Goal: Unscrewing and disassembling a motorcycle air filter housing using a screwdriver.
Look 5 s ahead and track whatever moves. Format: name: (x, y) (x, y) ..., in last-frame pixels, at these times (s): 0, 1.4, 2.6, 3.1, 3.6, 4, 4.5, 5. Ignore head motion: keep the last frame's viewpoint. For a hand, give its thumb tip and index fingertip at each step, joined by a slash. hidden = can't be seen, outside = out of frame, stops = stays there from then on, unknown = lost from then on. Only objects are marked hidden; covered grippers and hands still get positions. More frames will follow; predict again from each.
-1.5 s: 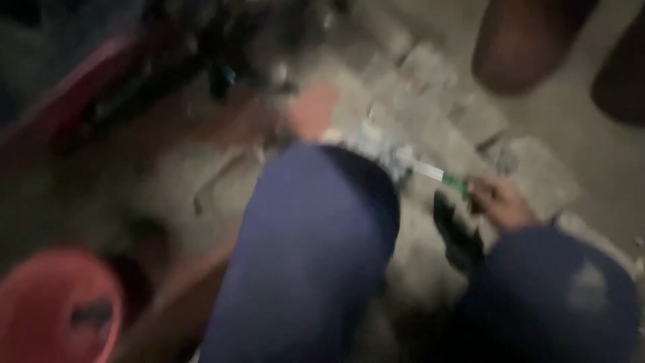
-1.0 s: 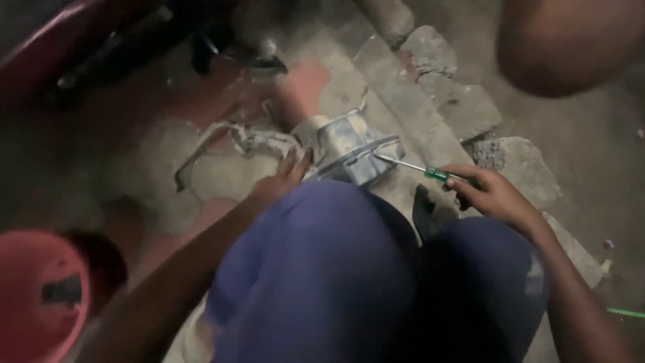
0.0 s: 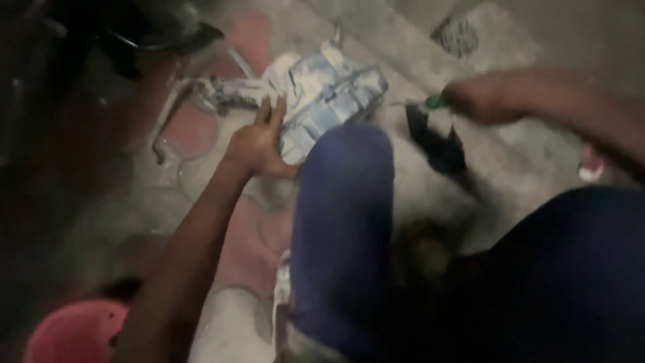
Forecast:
dusty air filter housing: (322, 99) (312, 142) (333, 111) (329, 108) (328, 111) (327, 110) (324, 111) (331, 102)
green-handled screwdriver: (430, 102) (420, 114) (406, 145) (400, 151) (401, 155) (408, 146) (414, 142) (403, 140)
left hand: (295, 176)/(276, 92) (294, 163)/(281, 84) (285, 164)/(283, 112) (281, 154)/(275, 114) (276, 177)/(279, 118) (276, 175)/(280, 118) (278, 174)/(279, 121) (293, 163)/(282, 116)
right hand: (460, 121)/(444, 102) (423, 134)/(415, 127) (414, 168)/(412, 150) (402, 176)/(400, 159) (403, 177)/(404, 160) (416, 173)/(415, 151) (421, 167)/(425, 146) (410, 164)/(414, 143)

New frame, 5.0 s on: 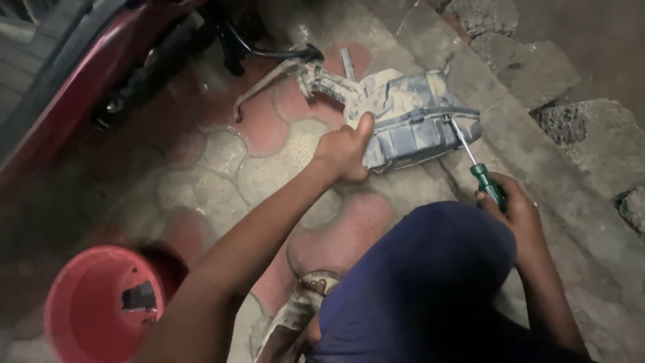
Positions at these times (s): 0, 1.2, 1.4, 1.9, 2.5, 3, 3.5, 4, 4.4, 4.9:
dusty air filter housing: (413, 119) (415, 101) (420, 102) (425, 91) (442, 93) (435, 99) (429, 91) (429, 91) (429, 91) (417, 95)
green-handled screwdriver: (477, 168) (477, 157) (475, 151) (469, 154) (478, 150) (473, 158) (468, 159) (464, 158) (468, 158) (498, 100)
left hand: (362, 165)/(366, 120) (363, 147)/(370, 101) (367, 145)/(372, 98) (398, 151)/(401, 77) (449, 130)/(450, 93) (397, 146)/(417, 82) (464, 143)/(460, 146) (466, 138)/(461, 146) (451, 138)/(443, 139) (348, 113)/(343, 92)
right hand: (479, 192)/(487, 174) (476, 178)/(485, 161) (472, 168)/(480, 153) (471, 168)/(477, 156) (477, 166)/(482, 152) (471, 172)/(477, 160) (468, 177)/(472, 162) (465, 176)/(469, 164) (466, 171)/(460, 163) (489, 111)/(484, 109)

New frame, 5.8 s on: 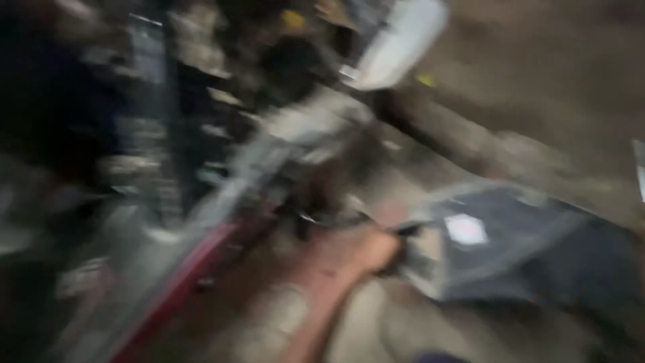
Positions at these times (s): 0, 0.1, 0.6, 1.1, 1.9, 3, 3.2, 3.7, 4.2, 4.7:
dusty air filter housing: (519, 247) (500, 229) (495, 225) (499, 222) (512, 249) (512, 295) (512, 292) (519, 293) (512, 288) (498, 282)
green-handled screwdriver: (640, 176) hidden hidden hidden outside outside outside outside outside (617, 328)
left hand: (400, 239)/(397, 234) (400, 236)/(396, 232) (415, 248)/(415, 248) (425, 222)/(420, 224) (369, 233)/(368, 227) (405, 272)/(420, 243) (403, 271)/(419, 245) (412, 274)/(430, 249) (410, 271)/(428, 246) (404, 264)/(423, 242)
right hand: (571, 187)/(560, 192) (519, 157)/(510, 161) (484, 167)/(475, 169) (453, 226)/(446, 225) (567, 211)/(554, 214) outside outside outside outside (607, 362)/outside

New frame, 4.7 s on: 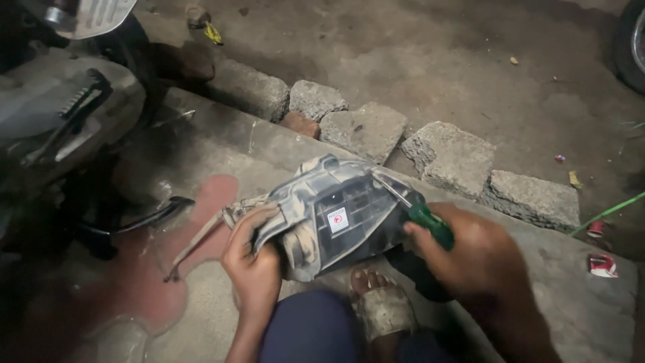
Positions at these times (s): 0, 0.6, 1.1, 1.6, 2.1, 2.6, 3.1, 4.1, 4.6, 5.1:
dusty air filter housing: (341, 215) (320, 224) (345, 188) (344, 196) (345, 197) (345, 198) (347, 196) (346, 196) (358, 191) (358, 191)
green-handled screwdriver: (415, 210) (369, 235) (390, 227) (398, 229) (397, 232) (397, 231) (397, 231) (397, 233) (397, 231) (394, 226)
left hand: (264, 240)/(273, 211) (279, 269)/(286, 242) (330, 237)/(306, 202) (356, 184)/(350, 169) (357, 183)/(350, 170) (358, 184)/(351, 171) (361, 188)/(350, 170) (359, 194)/(351, 170) (380, 187)/(366, 177) (391, 217)/(393, 232)
right hand: (418, 235)/(428, 231) (378, 240)/(379, 242) (395, 243)/(395, 223) (402, 239)/(402, 218) (400, 243)/(400, 220) (400, 242)/(400, 221) (399, 244)/(400, 224) (399, 241)/(400, 222) (400, 241)/(391, 229) (403, 240)/(405, 213)

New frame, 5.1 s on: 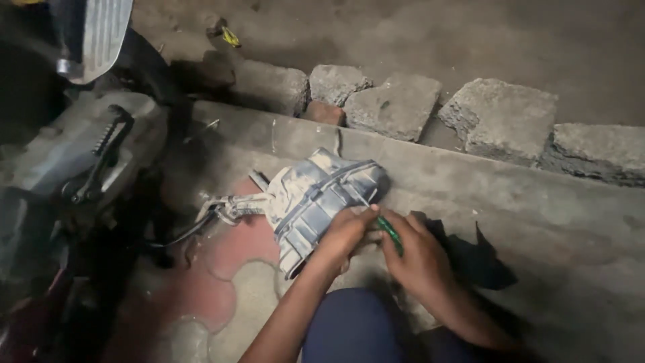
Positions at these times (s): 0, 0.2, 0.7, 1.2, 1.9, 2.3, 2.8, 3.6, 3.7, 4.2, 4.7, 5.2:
green-handled screwdriver: (379, 220) (380, 221) (380, 218) (383, 219) (383, 219) (383, 218) (387, 216) (388, 214) (389, 212) (390, 209) (395, 212) (396, 208)
left hand: (378, 209)/(383, 223) (376, 208)/(383, 221) (377, 207)/(380, 222) (378, 207)/(383, 221) (380, 204)/(384, 214) (378, 202)/(383, 210) (375, 199)/(383, 210) (373, 196)/(383, 206) (375, 195)/(384, 207) (374, 192)/(383, 206) (375, 190)/(384, 204) (371, 188)/(383, 196)
right hand: (385, 235)/(385, 207) (384, 235)/(383, 211) (386, 234)/(387, 210) (387, 231)/(387, 210) (399, 235)/(391, 239) (419, 229)/(400, 235) (410, 245)/(412, 228) (424, 243)/(407, 245) (412, 247)/(408, 223) (401, 254)/(418, 210) (413, 248)/(430, 217) (434, 233)/(440, 223)

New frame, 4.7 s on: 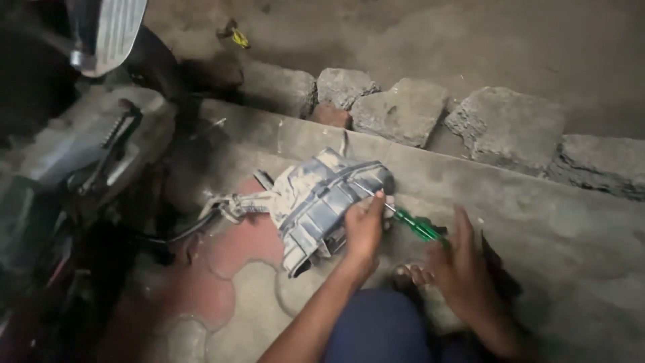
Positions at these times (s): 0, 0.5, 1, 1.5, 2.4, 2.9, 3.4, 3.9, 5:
dusty air filter housing: (326, 204) (326, 204) (326, 204) (326, 204) (326, 204) (326, 204) (326, 204) (326, 204) (344, 185)
green-handled screwdriver: (399, 214) (400, 209) (402, 210) (398, 210) (404, 227) (411, 241) (396, 221) (366, 227) (374, 234)
left hand: (379, 191)/(388, 205) (375, 190)/(387, 197) (370, 190)/(389, 196) (374, 190)/(391, 195) (382, 207)/(388, 207) (411, 228)/(409, 232) (398, 212)/(399, 210) (324, 229)/(297, 208) (327, 238)/(301, 222)
right hand: (418, 249)/(434, 218) (439, 234)/(445, 223) (436, 234)/(433, 227) (424, 233)/(428, 207) (352, 181)/(360, 176) (427, 188)/(423, 190) (438, 217)/(437, 212) (381, 255)/(373, 233) (384, 251)/(382, 227)

